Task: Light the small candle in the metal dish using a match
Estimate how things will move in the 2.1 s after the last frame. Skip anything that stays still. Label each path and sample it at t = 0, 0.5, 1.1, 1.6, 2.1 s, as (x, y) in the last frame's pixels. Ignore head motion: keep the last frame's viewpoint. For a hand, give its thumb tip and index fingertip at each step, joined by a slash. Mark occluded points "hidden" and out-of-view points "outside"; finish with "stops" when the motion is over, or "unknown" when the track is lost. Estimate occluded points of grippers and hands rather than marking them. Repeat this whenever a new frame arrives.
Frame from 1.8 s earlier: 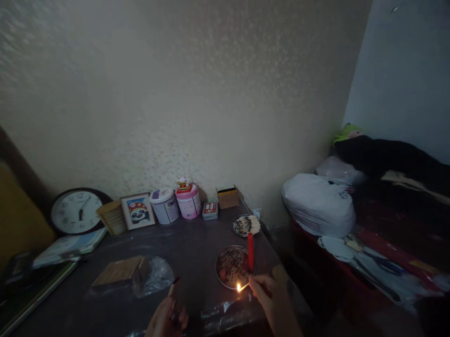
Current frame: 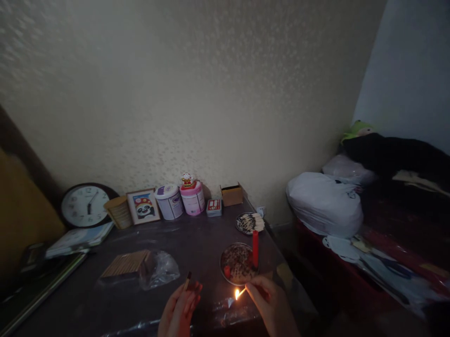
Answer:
wooden match: (242, 292) (239, 279) (234, 264) stops
small brown matchbox: (187, 282) (180, 281) stops
left hand: (182, 295)/(186, 284) (176, 291)/(180, 285) (182, 290)/(179, 286) (176, 290)/(177, 286) (174, 289)/(175, 287)
right hand: (247, 283)/(245, 291) (245, 272)/(242, 282) (242, 262)/(239, 268) (239, 259)/(237, 266) (237, 259)/(237, 265)

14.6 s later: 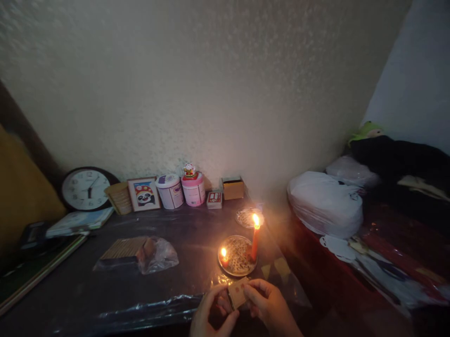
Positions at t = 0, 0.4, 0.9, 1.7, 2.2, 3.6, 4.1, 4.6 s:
small brown matchbox: (238, 293) (239, 292) (241, 288) (230, 305) (230, 313) (230, 311) (229, 300) (224, 299)
left hand: (231, 310)/(226, 289) (231, 307)/(228, 291) (229, 304)/(224, 285) (242, 316)/(238, 295) (247, 324)/(245, 304) (239, 319)/(234, 293) (228, 302)/(227, 300) (229, 304)/(224, 285)
right hand: (241, 285)/(242, 293) (244, 280)/(244, 291) (249, 277)/(248, 287) (237, 310)/(231, 314) (236, 313)/(230, 323) (241, 289)/(245, 298) (242, 287)/(245, 298) (235, 299)/(234, 305)

